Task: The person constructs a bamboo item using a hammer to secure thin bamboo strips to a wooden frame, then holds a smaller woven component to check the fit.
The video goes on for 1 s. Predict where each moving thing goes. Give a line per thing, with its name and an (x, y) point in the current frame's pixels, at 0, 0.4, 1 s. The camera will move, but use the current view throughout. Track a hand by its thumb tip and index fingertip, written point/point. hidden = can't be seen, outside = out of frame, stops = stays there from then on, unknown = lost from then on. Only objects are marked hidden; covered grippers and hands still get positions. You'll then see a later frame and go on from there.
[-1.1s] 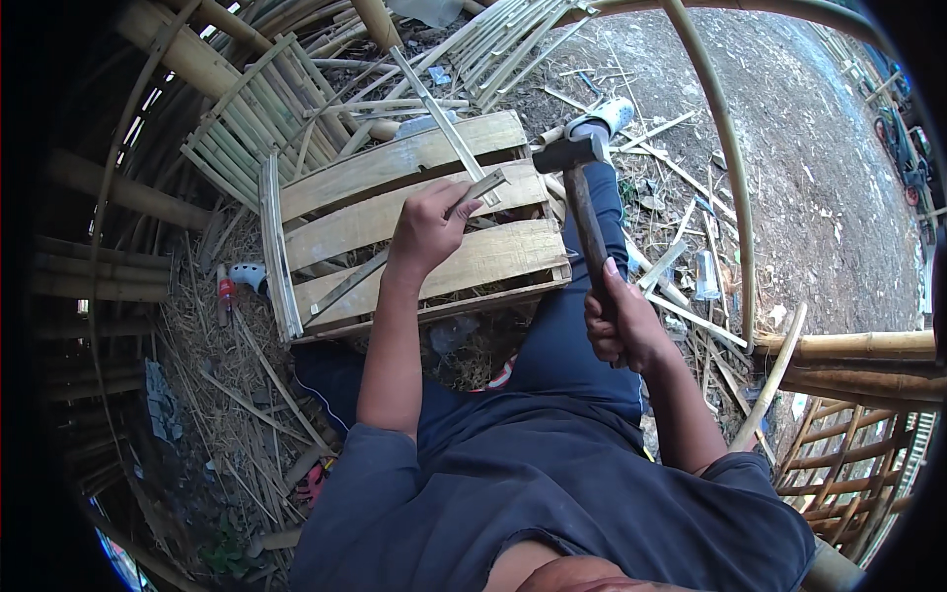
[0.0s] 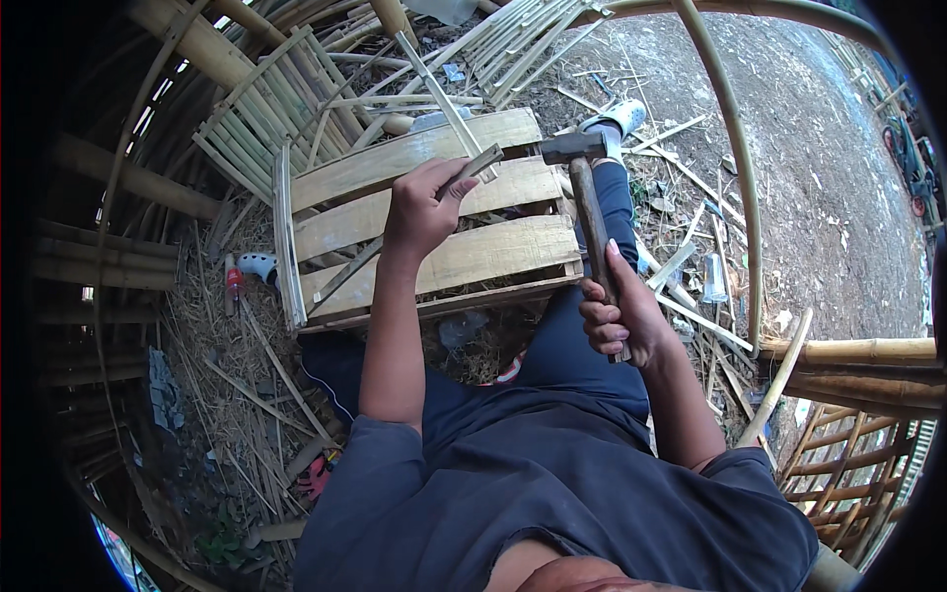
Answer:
frame of joined thin bamboo strips: (454, 179) (457, 188) (485, 216)
left hand: (475, 180)/(467, 164) (482, 190)/(472, 177) (502, 218)/(498, 203)
right hand: (613, 239)/(599, 295) (592, 243)/(582, 295) (585, 253)/(594, 285)

